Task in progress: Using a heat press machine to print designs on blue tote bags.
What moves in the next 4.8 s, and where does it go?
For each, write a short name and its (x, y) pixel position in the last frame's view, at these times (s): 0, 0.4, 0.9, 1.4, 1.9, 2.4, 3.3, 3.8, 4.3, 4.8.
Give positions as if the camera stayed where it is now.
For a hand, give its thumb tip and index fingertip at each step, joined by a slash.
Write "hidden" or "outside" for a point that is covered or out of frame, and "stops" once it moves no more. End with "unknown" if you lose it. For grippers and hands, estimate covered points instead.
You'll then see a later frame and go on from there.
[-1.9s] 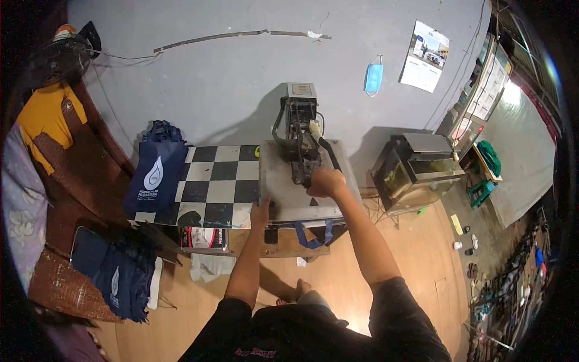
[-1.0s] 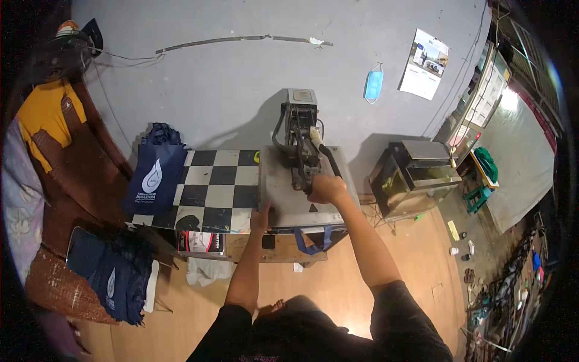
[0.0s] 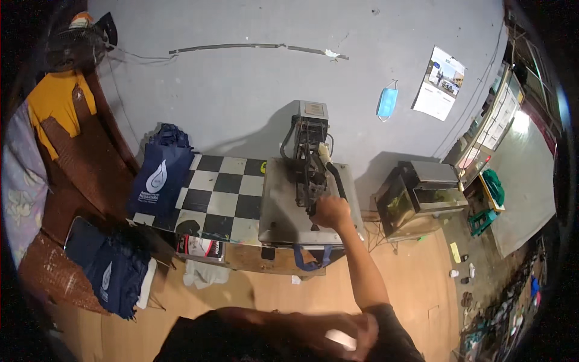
left hand: outside (260, 328)/(267, 325) (281, 213)/(259, 204) (282, 220)/(259, 204) (282, 221)/(259, 204) (281, 220)/(260, 204) stops

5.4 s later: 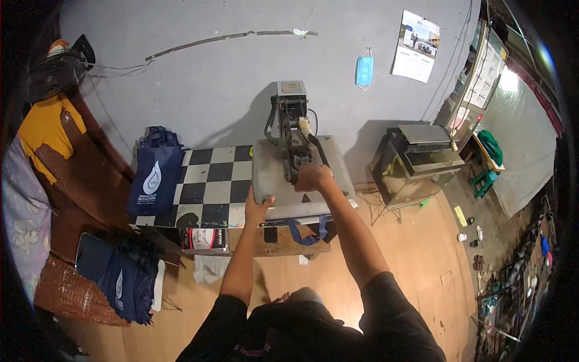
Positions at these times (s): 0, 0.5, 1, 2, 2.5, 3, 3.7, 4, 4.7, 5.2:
left hand: (273, 198)/(251, 186) (272, 198)/(257, 193) (272, 197)/(255, 194) (273, 198)/(256, 191) (263, 227)/(248, 193) (257, 221)/(246, 190) (255, 223)/(244, 194) (258, 222)/(246, 195) (255, 195)/(253, 187) (293, 161)/(288, 162)

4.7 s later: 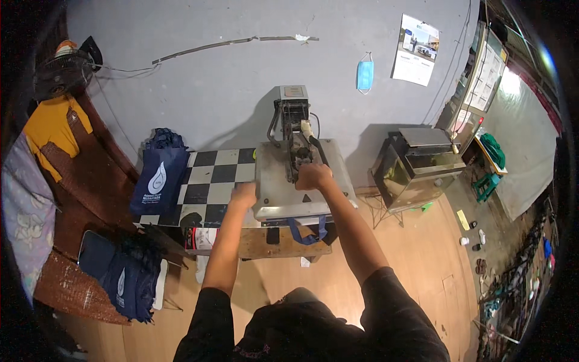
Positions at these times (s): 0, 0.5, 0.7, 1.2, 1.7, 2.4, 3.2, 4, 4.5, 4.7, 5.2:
grey heat press with lever: (299, 163) (299, 163) (299, 163) (300, 163) (295, 160) (295, 132) (298, 128) stops
navy tote bag with drop logo: (308, 233) (308, 233) (308, 233) (308, 233) (308, 233) (308, 233) (308, 233) (308, 233) (299, 186) (294, 192) (283, 196)
left hand: (257, 195)/(256, 188) (294, 162)/(289, 164) (294, 165)/(289, 166) (285, 163)/(280, 150) (315, 178)/(303, 149) (317, 134)/(298, 129) (312, 119)/(295, 113) (278, 212)/(269, 207) (267, 220)/(262, 212) (262, 229)/(255, 224) (250, 233)/(249, 230)
right hand: (305, 183)/(306, 181) (301, 183)/(303, 181) (301, 183)/(304, 181) (303, 180)/(307, 181) (298, 142)/(310, 144) (294, 29)/(293, 27) (295, 23)/(294, 13) (317, 244)/(317, 244) (332, 222)/(344, 217) (322, 224)/(333, 220) (333, 222)/(331, 224)

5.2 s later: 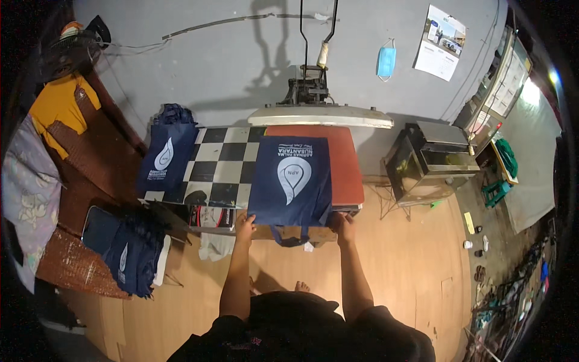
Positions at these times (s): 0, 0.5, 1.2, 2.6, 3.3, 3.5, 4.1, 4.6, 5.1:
navy tote bag with drop logo: (291, 180) (255, 183) (208, 192) (138, 168) (145, 160) (146, 146) (171, 158) (172, 159) (163, 161)
left hand: (254, 215)/(253, 212) (217, 198)/(218, 195) (202, 214)/(208, 214) (138, 170)/(140, 150) (122, 142)/(122, 136) (124, 119)/(122, 114) (165, 175)/(159, 163) (157, 172)/(156, 162) (158, 195)/(159, 200)
right hand: (340, 211)/(338, 214) (284, 220)/(285, 221) (202, 218)/(207, 210) (197, 168)/(203, 148) (174, 150)/(175, 150) (175, 137)/(175, 136) (195, 157)/(199, 152) (194, 164)/(198, 157) (198, 194)/(201, 185)

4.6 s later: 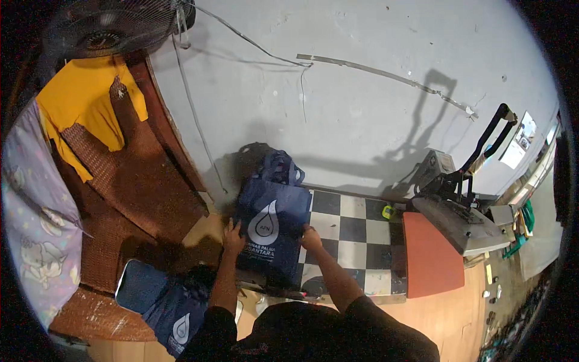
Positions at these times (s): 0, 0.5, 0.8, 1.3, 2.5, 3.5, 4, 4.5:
navy tote bag with drop logo: (184, 324) (184, 324) (184, 324) (184, 324) (188, 326) (329, 350) (405, 344) (437, 321)
left hand: (243, 236)/(239, 222) (256, 275)/(251, 278) (247, 312)/(248, 309) (212, 359)/(216, 359) (175, 342)/(170, 339) (332, 355)/(339, 351) (394, 340)/(397, 329) (443, 295)/(445, 286)
right hand: (299, 236)/(303, 226) (306, 273)/(310, 262) (288, 296)/(290, 284) (257, 339)/(253, 329) (202, 352)/(201, 346) (368, 348)/(367, 344) (432, 345)/(430, 346) (469, 312)/(467, 315)

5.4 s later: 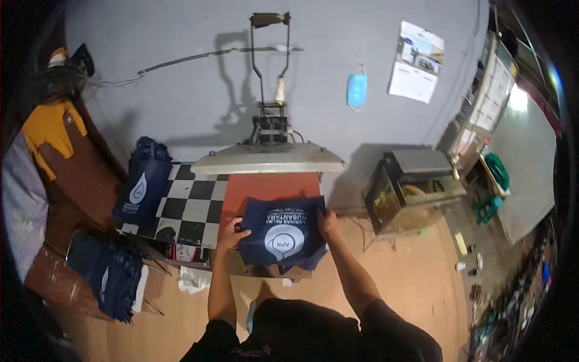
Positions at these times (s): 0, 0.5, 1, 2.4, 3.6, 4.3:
navy tote bag with drop logo: (283, 234) (270, 222) (272, 215) (275, 213) (270, 209) (271, 208)
left hand: (251, 232)/(245, 219) (240, 206)/(231, 196) (240, 203)/(228, 190) (241, 204)/(234, 198) (229, 224)/(224, 222) (229, 223)/(227, 225)
right hand: (318, 209)/(321, 209) (308, 204)/(313, 207) (308, 204)/(312, 202) (311, 204)/(318, 203) (305, 226)/(318, 212) (305, 225)/(319, 213)

